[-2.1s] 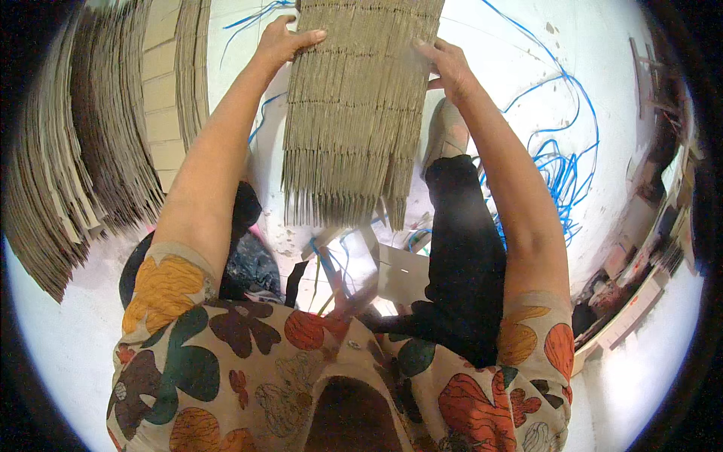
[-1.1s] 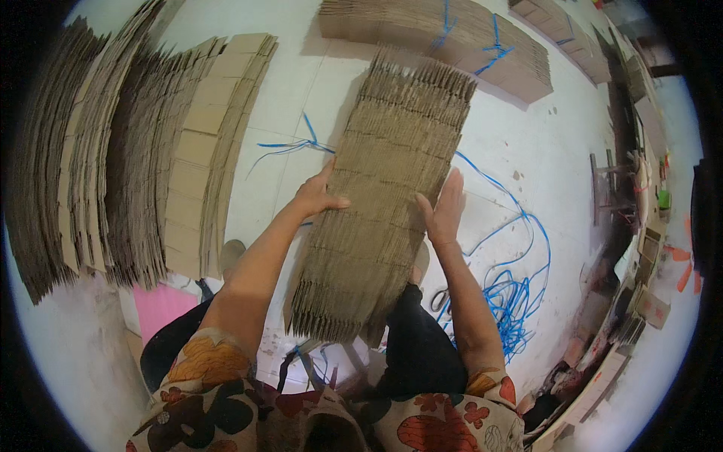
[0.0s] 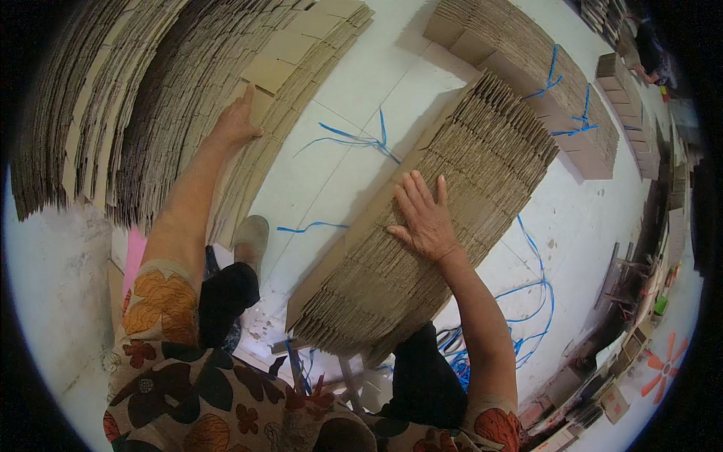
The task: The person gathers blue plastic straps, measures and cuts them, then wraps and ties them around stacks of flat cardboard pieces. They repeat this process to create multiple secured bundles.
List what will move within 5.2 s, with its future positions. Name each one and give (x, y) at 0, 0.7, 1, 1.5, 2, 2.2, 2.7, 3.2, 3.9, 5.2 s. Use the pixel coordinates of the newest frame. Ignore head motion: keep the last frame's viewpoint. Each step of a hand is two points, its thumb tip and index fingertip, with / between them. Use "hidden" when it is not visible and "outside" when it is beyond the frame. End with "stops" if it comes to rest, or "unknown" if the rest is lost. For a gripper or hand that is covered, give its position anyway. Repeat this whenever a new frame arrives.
thin bunch of flat cardboard pieces: (255, 111) (258, 113) (256, 114) (235, 111) (230, 100) (320, 126) (376, 184) (373, 190) (381, 189) (387, 181)
left hand: (257, 130)/(248, 84) (262, 114)/(287, 95) (264, 125)/(285, 99) (242, 114)/(261, 90) (228, 85)/(247, 59) (318, 110)/(346, 42) (368, 197)/(384, 162) (369, 209)/(386, 170) (394, 205)/(371, 157) (392, 209)/(385, 174)
right hand: (389, 228)/(400, 186) (390, 226)/(402, 187) (391, 226)/(402, 188) (391, 227)/(402, 188) (389, 225)/(399, 185) (392, 225)/(403, 186) (389, 225)/(398, 185) (388, 226)/(399, 182) (473, 238)/(463, 224) (542, 162)/(546, 160)

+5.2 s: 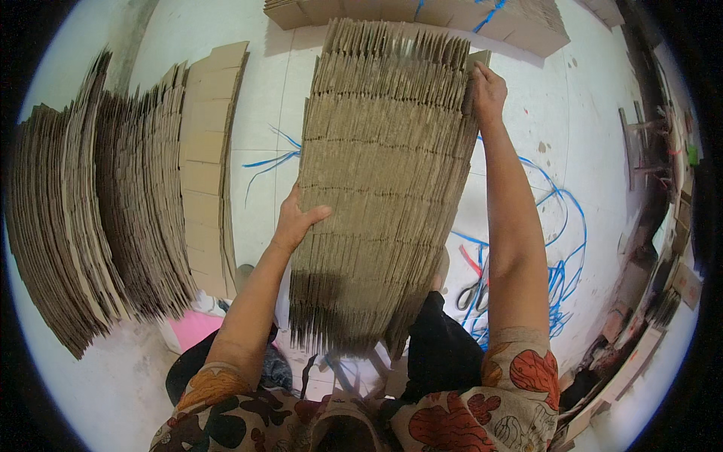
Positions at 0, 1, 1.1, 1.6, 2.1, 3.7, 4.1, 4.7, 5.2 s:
thin bunch of flat cardboard pieces: (313, 186) (311, 185) (311, 185) (312, 185) (312, 184) (318, 182) (315, 182) (295, 175) (292, 180)
left hand: (328, 211)/(314, 179) (327, 210)/(313, 183) (327, 209)/(314, 184) (328, 210)/(314, 181) (328, 208)/(314, 181) (329, 211)/(314, 184) (327, 210)/(311, 181) (300, 198)/(287, 174) (297, 199)/(285, 163)
right hand: (473, 70)/(479, 64) (439, 57)/(451, 58) (429, 52)/(447, 59) (427, 52)/(443, 48) (417, 53)/(431, 53) (401, 51)/(362, 35) (389, 49)/(360, 35) (380, 53)/(362, 44) (309, 226)/(289, 187)

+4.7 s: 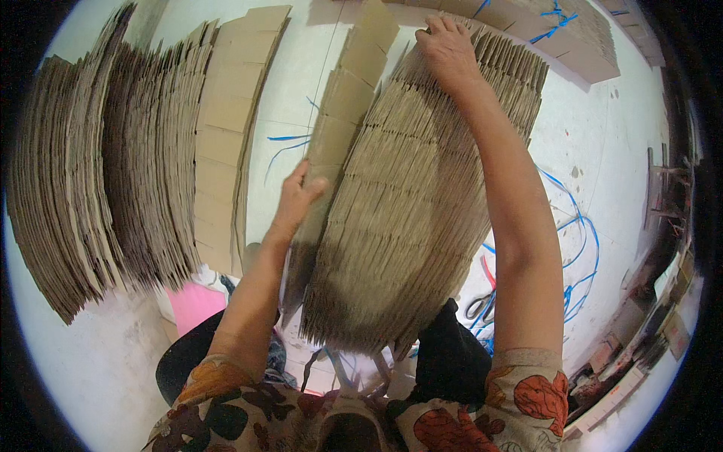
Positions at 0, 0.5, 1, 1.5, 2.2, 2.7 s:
thin bunch of flat cardboard pieces: (328, 158) (324, 164) (188, 155) (204, 153) stops
knotted blue plastic strap: (306, 138) (306, 138) (306, 138) (306, 138) (329, 123) (478, 215)
left hand: (331, 184)/(318, 155) (326, 185)/(318, 144) (179, 139)/(172, 92) (267, 148)/(275, 115) (334, 107)/(333, 106) (436, 148)/(401, 160)
right hand: (438, 45)/(420, 31) (338, 217)/(323, 173) (344, 223)/(352, 195) (342, 224)/(353, 194) (340, 223)/(352, 197) (338, 225)/(349, 201)

